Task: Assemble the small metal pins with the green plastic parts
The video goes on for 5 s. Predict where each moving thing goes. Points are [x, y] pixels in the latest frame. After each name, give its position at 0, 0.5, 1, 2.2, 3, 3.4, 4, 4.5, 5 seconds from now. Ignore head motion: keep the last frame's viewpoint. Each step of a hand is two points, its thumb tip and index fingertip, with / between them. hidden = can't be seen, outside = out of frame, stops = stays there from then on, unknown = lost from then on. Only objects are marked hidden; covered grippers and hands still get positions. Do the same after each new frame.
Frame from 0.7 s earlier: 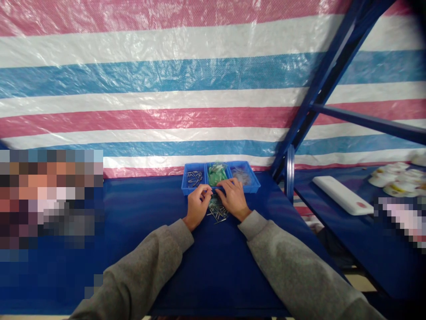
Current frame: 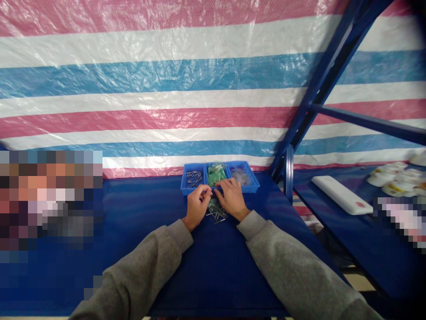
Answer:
right hand: [216, 189]/[216, 188] [216, 189]/[217, 188] [216, 189]/[216, 188] [215, 190]/[217, 188] [216, 187]/[218, 188] [219, 185]/[219, 187] [229, 184]/[230, 186] [223, 192]/[222, 194] [221, 194]/[220, 196]

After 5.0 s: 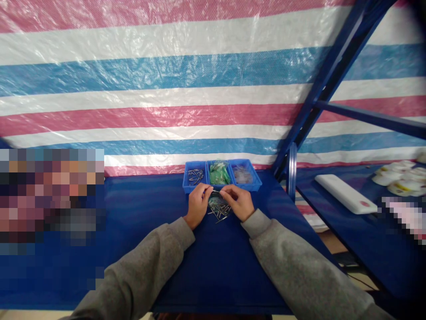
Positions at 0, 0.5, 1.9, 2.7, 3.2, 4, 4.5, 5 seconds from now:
right hand: [222, 193]/[222, 195] [225, 191]/[223, 194] [222, 195]/[220, 195] [221, 195]/[223, 205] [224, 192]/[224, 201] [226, 190]/[225, 198] [224, 193]/[220, 192] [223, 192]/[226, 202]

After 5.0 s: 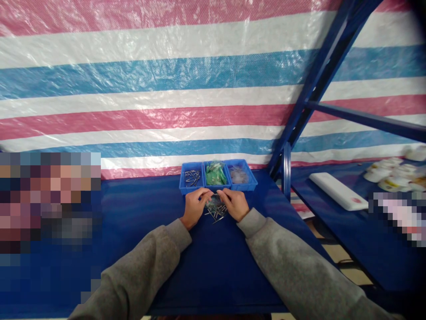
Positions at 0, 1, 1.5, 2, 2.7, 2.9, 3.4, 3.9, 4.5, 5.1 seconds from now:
left hand: [212, 194]/[212, 197] [205, 189]/[210, 187] [208, 193]/[212, 194] [213, 193]/[215, 188] [211, 193]/[211, 192] [213, 194]/[213, 194] stops
right hand: [219, 193]/[222, 203] [218, 201]/[216, 197] [218, 203]/[215, 203] [223, 191]/[219, 192] [218, 195]/[217, 197] stops

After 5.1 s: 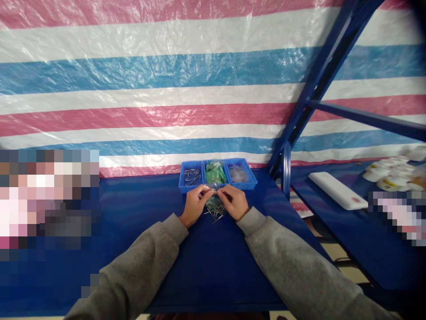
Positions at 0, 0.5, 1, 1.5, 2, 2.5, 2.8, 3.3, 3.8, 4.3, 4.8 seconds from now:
left hand: [213, 193]/[212, 194] [214, 194]/[211, 197] [212, 193]/[212, 195] [211, 192]/[213, 191] [209, 190]/[207, 185] [208, 188]/[207, 184] [208, 188]/[209, 186] [212, 192]/[213, 190] [212, 193]/[212, 192] [209, 190]/[205, 182] [210, 191]/[209, 190]
right hand: [219, 193]/[217, 197] [219, 193]/[217, 196] [217, 195]/[215, 199] [218, 195]/[217, 199] [218, 196]/[216, 193] [216, 198]/[213, 195] [218, 195]/[215, 195] [222, 191]/[219, 189] [221, 191]/[218, 192] [219, 195]/[214, 190] [224, 191]/[217, 185]

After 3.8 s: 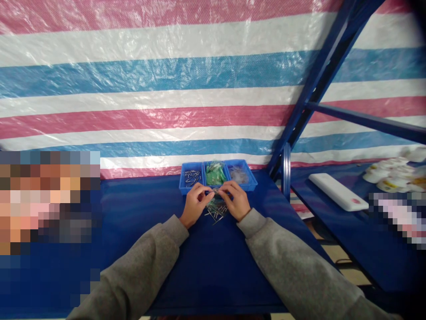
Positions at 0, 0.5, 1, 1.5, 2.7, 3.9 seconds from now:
left hand: [213, 195]/[213, 194] [210, 191]/[206, 184] [210, 192]/[209, 192] [206, 190]/[208, 187] [207, 191]/[209, 192] [207, 191]/[209, 192]
right hand: [221, 192]/[219, 193] [219, 196]/[215, 192] [224, 193]/[218, 187] [229, 185]/[227, 186] [217, 203]/[216, 203] [220, 194]/[219, 197]

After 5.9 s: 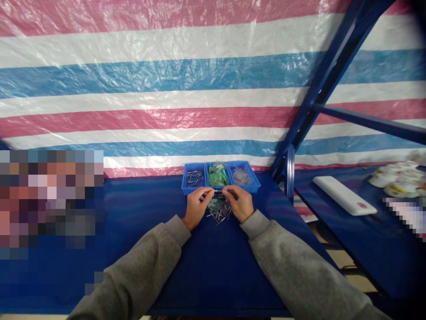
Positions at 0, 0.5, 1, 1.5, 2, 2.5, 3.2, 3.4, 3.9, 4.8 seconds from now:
right hand: [225, 191]/[223, 193] [225, 192]/[222, 194] [222, 194]/[221, 197] [224, 193]/[223, 198] [225, 191]/[224, 196] [223, 194]/[219, 193] [222, 195]/[221, 201] [224, 194]/[222, 200] [226, 192]/[223, 196] [221, 197]/[220, 200]

